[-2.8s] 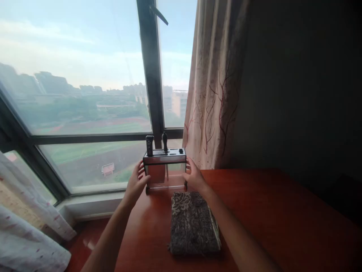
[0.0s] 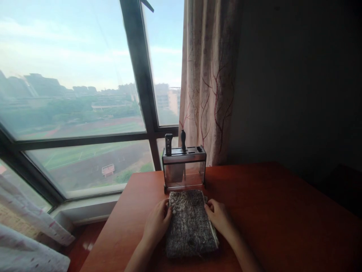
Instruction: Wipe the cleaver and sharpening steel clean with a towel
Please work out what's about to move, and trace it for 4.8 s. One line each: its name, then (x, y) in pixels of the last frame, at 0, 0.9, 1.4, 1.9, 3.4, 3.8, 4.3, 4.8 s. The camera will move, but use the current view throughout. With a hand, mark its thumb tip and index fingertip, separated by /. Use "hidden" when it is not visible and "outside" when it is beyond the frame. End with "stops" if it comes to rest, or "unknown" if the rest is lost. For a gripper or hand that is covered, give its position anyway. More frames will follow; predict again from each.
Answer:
cleaver with black handle: (174, 164) (174, 164) (174, 164) (174, 164) (173, 163) (172, 158) (171, 144) (170, 132)
right hand: (206, 204)/(205, 209) (205, 198)/(198, 199) (202, 206)/(196, 206) (199, 211)/(198, 209) stops

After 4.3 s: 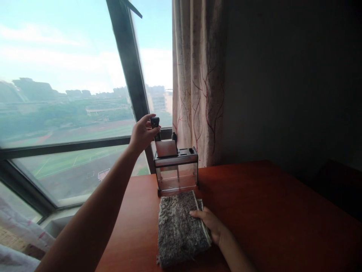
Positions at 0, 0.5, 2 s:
folded gray towel: (183, 228) (183, 228) (195, 212)
cleaver with black handle: (163, 147) (161, 135) (182, 195)
left hand: (160, 129)/(157, 116) (157, 112)/(151, 99) (154, 189)/(160, 185)
right hand: (191, 213)/(189, 210) (191, 213)/(190, 210) (207, 195)/(197, 191)

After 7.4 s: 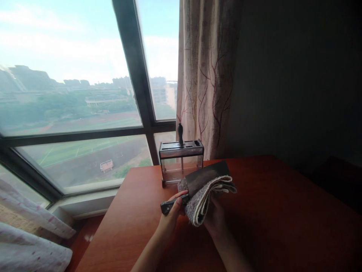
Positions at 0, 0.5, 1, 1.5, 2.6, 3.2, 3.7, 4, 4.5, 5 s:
folded gray towel: (206, 196) (215, 190) (224, 187) (221, 188) (221, 189) (197, 196) (206, 194) (228, 186) (211, 192) (221, 190)
left hand: (180, 198)/(185, 193) (179, 199)/(184, 194) (167, 193)/(182, 190) (169, 190)/(181, 195) (174, 191)/(180, 199) (177, 196)/(179, 205) (170, 192)/(173, 197) (172, 193)/(175, 196) (183, 196)/(185, 190) (179, 195)/(184, 191)
right hand: (209, 193)/(206, 189) (217, 185)/(214, 182) (226, 184)/(223, 179) (221, 185)/(219, 182) (221, 187)/(219, 183) (193, 199)/(196, 189) (204, 191)/(208, 182) (226, 184)/(226, 180) (208, 190)/(207, 186) (221, 187)/(220, 183)

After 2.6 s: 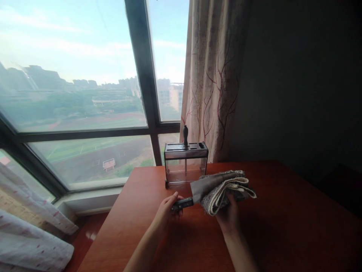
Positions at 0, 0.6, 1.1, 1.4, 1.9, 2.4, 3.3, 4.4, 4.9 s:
folded gray towel: (225, 192) (201, 198) (210, 196) (232, 190) (215, 195) (225, 193) (208, 197) (225, 192) (216, 194)
cleaver with black handle: (201, 190) (206, 186) (197, 187) (200, 189) (202, 189) (206, 189) (204, 189) (197, 185) (180, 190)
left hand: (178, 192)/(183, 200) (181, 197)/(182, 206) (174, 193)/(177, 198) (176, 194)/(178, 197) (187, 198)/(188, 191) (183, 196)/(187, 193) (187, 199)/(189, 193) (174, 194)/(179, 188) (165, 190)/(171, 191)
right hand: (225, 190)/(223, 186) (197, 201)/(199, 191) (208, 194)/(212, 184) (231, 188)/(230, 184) (212, 193)/(210, 189) (225, 190)/(224, 187) (206, 198)/(206, 190) (224, 190)/(225, 185) (213, 194)/(215, 188)

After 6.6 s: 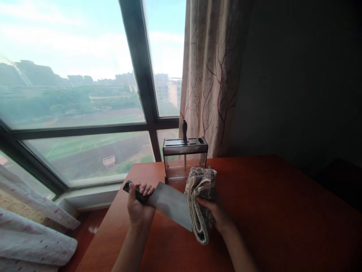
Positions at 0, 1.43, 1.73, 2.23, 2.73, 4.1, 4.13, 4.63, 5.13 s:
folded gray towel: (201, 202) (191, 209) (183, 203) (190, 212) (182, 201) (191, 207) (191, 208) (175, 200) (191, 208)
cleaver with black handle: (166, 202) (175, 202) (171, 201) (166, 195) (177, 203) (171, 197) (171, 198) (175, 205) (166, 194)
left hand: (133, 184)/(140, 187) (152, 172)/(160, 176) (150, 173)/(158, 176) (140, 174)/(148, 175) (155, 174)/(165, 173) (151, 173)/(154, 173) (150, 173)/(153, 174) (151, 173)/(153, 178) (136, 174)/(134, 178)
right hand: (197, 198)/(198, 189) (182, 205)/(181, 188) (174, 199)/(177, 183) (180, 209)/(182, 195) (171, 195)/(176, 181) (181, 200)/(182, 189) (181, 201)/(183, 190) (169, 197)/(175, 186) (184, 207)/(188, 192)

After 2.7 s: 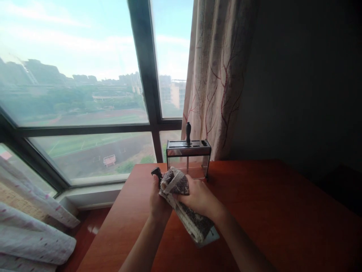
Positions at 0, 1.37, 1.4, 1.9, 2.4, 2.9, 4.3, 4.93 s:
folded gray towel: (184, 204) (193, 210) (193, 211) (178, 202) (194, 211) (180, 204) (186, 207) (203, 201)
cleaver with black handle: (180, 206) (174, 200) (173, 200) (177, 208) (169, 195) (173, 200) (173, 199) (170, 191)
left hand: (158, 175)/(168, 174) (154, 174)/(157, 175) (154, 174)/(156, 175) (154, 174)/(156, 179) (139, 175)/(137, 178) (146, 176)/(145, 179) (145, 175)/(143, 178) (135, 179)/(132, 183)
right hand: (174, 197)/(179, 183) (184, 203)/(185, 191) (184, 204)/(185, 192) (172, 199)/(178, 188) (186, 210)/(190, 195) (172, 203)/(180, 190) (178, 206)/(183, 192) (201, 196)/(201, 186)

